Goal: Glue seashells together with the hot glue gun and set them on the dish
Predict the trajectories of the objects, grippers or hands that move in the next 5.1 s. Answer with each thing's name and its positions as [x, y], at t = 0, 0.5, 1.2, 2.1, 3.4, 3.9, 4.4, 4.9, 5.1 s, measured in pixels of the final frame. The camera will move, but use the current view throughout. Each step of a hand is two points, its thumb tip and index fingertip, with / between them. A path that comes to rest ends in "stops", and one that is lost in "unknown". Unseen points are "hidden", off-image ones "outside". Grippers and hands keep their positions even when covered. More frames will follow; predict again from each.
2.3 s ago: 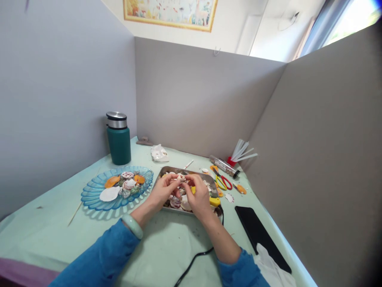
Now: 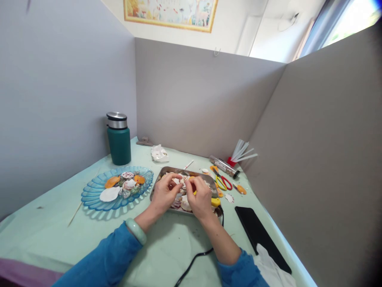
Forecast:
yellow hot glue gun: [209, 199] [209, 199] [209, 199] [194, 192] [203, 180] [205, 177] [214, 177] [209, 176] [207, 178]
left hand: [183, 185]/[182, 179] [183, 184]/[182, 180] [179, 176]/[176, 176] [177, 176]/[176, 172] [179, 177]/[177, 176] [179, 191]/[185, 187] [181, 194]/[187, 195] [188, 187]/[186, 179] [192, 189]/[189, 178]
right hand: [188, 181]/[187, 187] [190, 181]/[188, 188] [191, 179]/[187, 180] [199, 196]/[200, 192] [196, 186]/[197, 191] [197, 183]/[198, 186] [201, 180]/[200, 186] [198, 182]/[198, 185] [197, 182]/[196, 186]

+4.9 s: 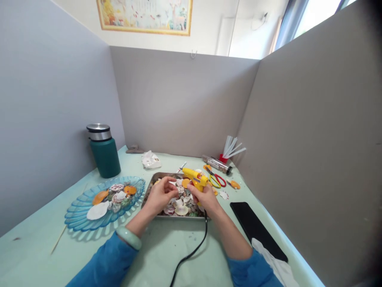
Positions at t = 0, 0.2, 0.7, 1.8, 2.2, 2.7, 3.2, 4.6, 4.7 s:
yellow hot glue gun: [196, 178] [195, 179] [194, 179] [192, 180] [192, 180] [191, 180] [190, 181] [189, 182] [187, 184]
small white seashell: [175, 184] [178, 183] [177, 183] [178, 187] [178, 187] [178, 185] [178, 186] [170, 182] [167, 181]
left hand: [179, 191]/[176, 182] [182, 192]/[179, 181] [180, 191]/[177, 180] [180, 190]/[175, 184] [179, 191]/[177, 186] [177, 190]/[176, 185] [177, 191]/[178, 187] [170, 182]/[162, 179] [166, 180]/[159, 177]
right hand: [188, 184]/[189, 187] [187, 185]/[188, 188] [186, 186]/[187, 188] [183, 190]/[185, 188] [182, 190]/[185, 187] [182, 190]/[185, 188] [183, 190]/[185, 188] [183, 191]/[184, 191] [183, 192]/[184, 193]

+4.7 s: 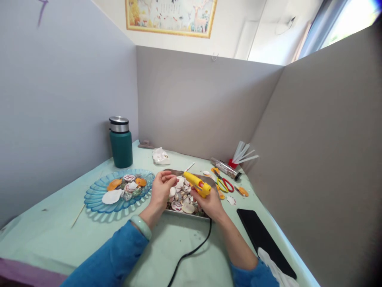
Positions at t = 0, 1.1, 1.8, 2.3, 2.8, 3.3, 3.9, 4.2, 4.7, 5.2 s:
yellow hot glue gun: [198, 183] [194, 187] [195, 187] [195, 187] [194, 187] [195, 186] [195, 186] [195, 186] [196, 185] [180, 190]
right hand: [192, 191]/[193, 191] [191, 193]/[191, 194] [191, 193]/[191, 192] [192, 193]/[191, 192] [191, 193]/[191, 192] [192, 192]/[191, 191] [192, 192]/[192, 193] [192, 192]/[192, 193] [193, 191]/[192, 190] [182, 196]/[183, 189]

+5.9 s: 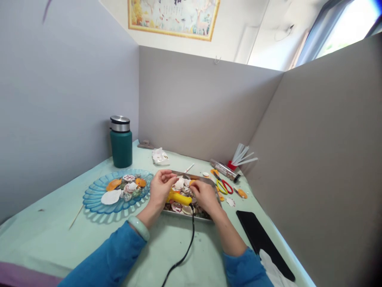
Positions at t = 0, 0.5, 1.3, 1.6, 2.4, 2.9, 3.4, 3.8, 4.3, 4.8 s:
small white seashell: [177, 177] [183, 179] stops
left hand: [178, 176]/[171, 173] [184, 180]/[176, 175] [184, 181]/[177, 177] [185, 183]/[178, 177] [185, 182]/[178, 179] [184, 181]/[176, 177] [184, 180]/[176, 177] [186, 184]/[180, 175] stops
right hand: [191, 187]/[189, 189] [198, 177]/[196, 178] [191, 181]/[191, 178] [191, 183]/[190, 181] [188, 184]/[187, 184] [189, 183]/[189, 180] [192, 183]/[189, 186] [192, 182]/[190, 186] [191, 183]/[189, 186] [189, 184]/[188, 188]

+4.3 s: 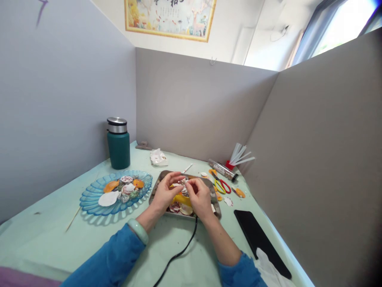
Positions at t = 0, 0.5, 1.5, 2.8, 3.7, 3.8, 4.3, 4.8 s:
right hand: [188, 183]/[186, 187] [186, 184]/[185, 188] [187, 183]/[187, 185] [185, 184]/[184, 186] [189, 183]/[187, 185] [189, 183]/[186, 185] [191, 181]/[186, 179] [188, 183]/[183, 181]

